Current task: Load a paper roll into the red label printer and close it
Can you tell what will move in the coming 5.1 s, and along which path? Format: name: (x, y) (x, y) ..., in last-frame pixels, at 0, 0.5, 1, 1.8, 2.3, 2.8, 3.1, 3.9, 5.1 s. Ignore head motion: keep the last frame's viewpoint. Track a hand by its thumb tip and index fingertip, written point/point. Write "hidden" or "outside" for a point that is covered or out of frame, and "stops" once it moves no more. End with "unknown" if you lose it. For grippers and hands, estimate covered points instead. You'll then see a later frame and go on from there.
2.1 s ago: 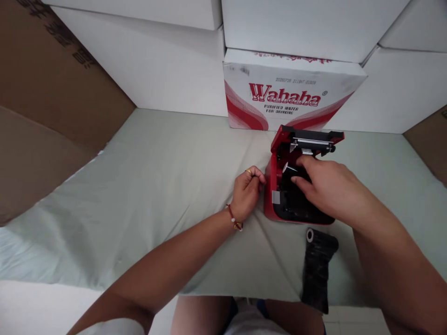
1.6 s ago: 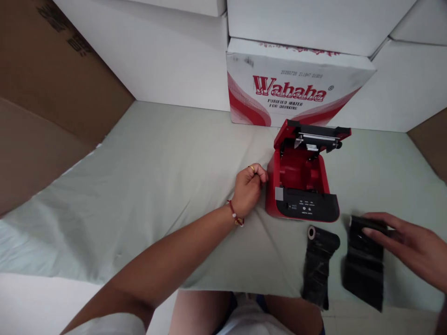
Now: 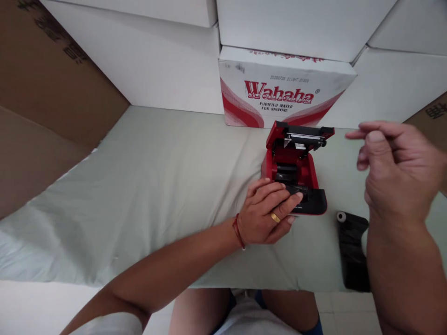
red and black label printer with hinged lid: (295, 170) (295, 177) (291, 176) (292, 178) (293, 179) (297, 172) stops
black paper roll with white core: (352, 223) (352, 223) (352, 223) (352, 223) (352, 223) (352, 223) (352, 223) (352, 223) (314, 181)
black paper roll with white core: (286, 172) (286, 172) (286, 172) (286, 172) (286, 172) (286, 172) (287, 173) (325, 239) (306, 240)
left hand: (290, 220)/(304, 201) (293, 223)/(313, 214) (292, 216)/(309, 220) (266, 187)/(274, 164) (270, 191)/(264, 145) (272, 193)/(265, 149) (273, 191)/(267, 152) stops
right hand: (367, 135)/(357, 126) (330, 156)/(315, 142) (322, 195)/(306, 180) (321, 208)/(304, 192) (329, 222)/(311, 207) (319, 179)/(308, 184) (296, 173)/(290, 170) (354, 251)/(344, 224) (312, 192)/(308, 176)

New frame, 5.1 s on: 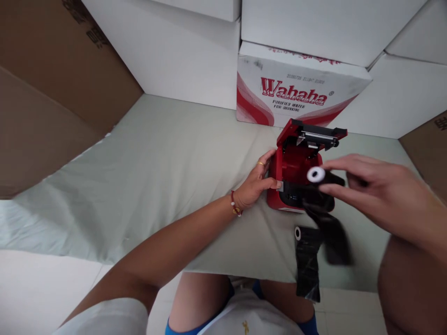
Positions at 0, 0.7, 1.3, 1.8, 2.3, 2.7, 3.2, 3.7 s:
black paper roll with white core: (326, 178) (296, 169) (299, 171) (299, 171) hidden hidden hidden (297, 169)
left hand: (280, 186)/(278, 151) (281, 183)/(277, 153) (295, 214)/(307, 206) (296, 216)/(308, 209) (283, 195)/(297, 168) (280, 188)/(288, 163) (280, 185)/(274, 145) (276, 173)/(273, 150)
right hand: (322, 188)/(317, 174) (292, 169)/(284, 162) (333, 176)/(327, 167) (358, 155)/(320, 145) (331, 193)/(313, 179) (330, 209)/(316, 185) (324, 215)/(309, 201) (306, 165)/(293, 163)

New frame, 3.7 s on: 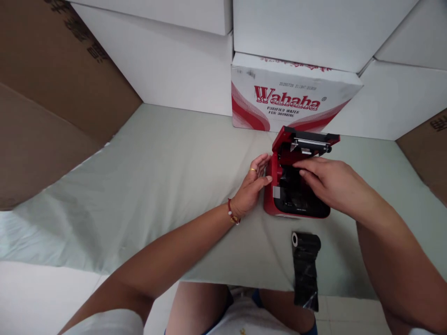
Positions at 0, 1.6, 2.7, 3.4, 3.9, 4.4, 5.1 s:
black paper roll with white core: (292, 174) hidden (343, 232) stops
black paper roll with white core: (306, 242) (306, 242) (300, 172) (291, 179) (291, 179) hidden hidden
left hand: (272, 179)/(269, 155) (269, 175)/(269, 162) (264, 173)/(264, 163) (294, 229)/(319, 218) (300, 234)/(334, 230) (302, 230)/(323, 226) (277, 190)/(270, 152)

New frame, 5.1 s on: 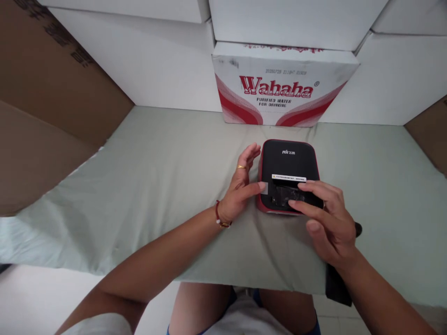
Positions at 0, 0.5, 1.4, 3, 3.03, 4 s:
black paper roll with white core: hidden hidden (284, 168) (307, 241) (301, 238) (293, 232)
left hand: (265, 185)/(257, 146) (263, 189)/(257, 142) (251, 160)/(251, 162) (255, 176)/(251, 176) (255, 176)/(250, 176) (254, 175)/(256, 175)
right hand: (309, 217)/(292, 201) (316, 214)/(297, 208) (293, 171)/(288, 167) (317, 259)/(301, 235) (306, 250)/(291, 230) unknown

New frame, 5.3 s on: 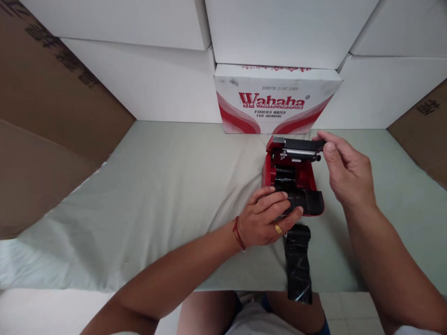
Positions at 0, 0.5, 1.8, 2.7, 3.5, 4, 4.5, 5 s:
red and black label printer with hinged lid: (294, 175) (290, 182) (286, 189) (283, 186) (286, 182) stops
black paper roll with white core: (284, 175) (284, 175) (284, 175) (284, 175) (278, 181) (294, 178) (335, 216) (337, 234)
left hand: (289, 219)/(306, 219) (284, 216)/(297, 201) (263, 201)/(260, 176) (265, 199)/(257, 170) (265, 199)/(259, 174) stops
right hand: (321, 146)/(313, 135) (319, 192)/(301, 185) (314, 227)/(305, 203) (313, 228)/(298, 227) (285, 177)/(280, 176) (292, 182)/(285, 176) (336, 215)/(329, 204) (300, 243)/(293, 234)

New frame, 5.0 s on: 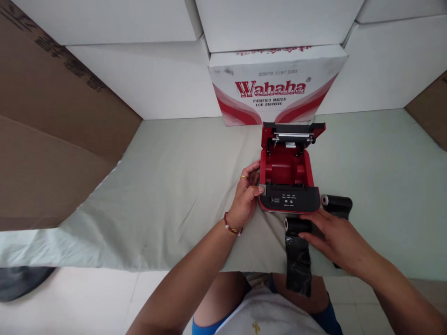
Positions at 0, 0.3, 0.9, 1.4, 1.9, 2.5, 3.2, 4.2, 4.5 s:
black paper roll with white core: (299, 225) (312, 192) (282, 170) (284, 174) stops
left hand: (264, 186)/(261, 165) (264, 186)/(261, 165) (288, 225)/(290, 199) (288, 223)/(298, 203) (292, 218)/(306, 207) (287, 216)/(304, 208) (258, 190)/(266, 170) (265, 189)/(249, 154) (262, 187)/(254, 159)
right hand: (303, 230)/(296, 222) (318, 203)/(308, 186) (289, 167)/(288, 163) (293, 158)/(290, 166) unknown

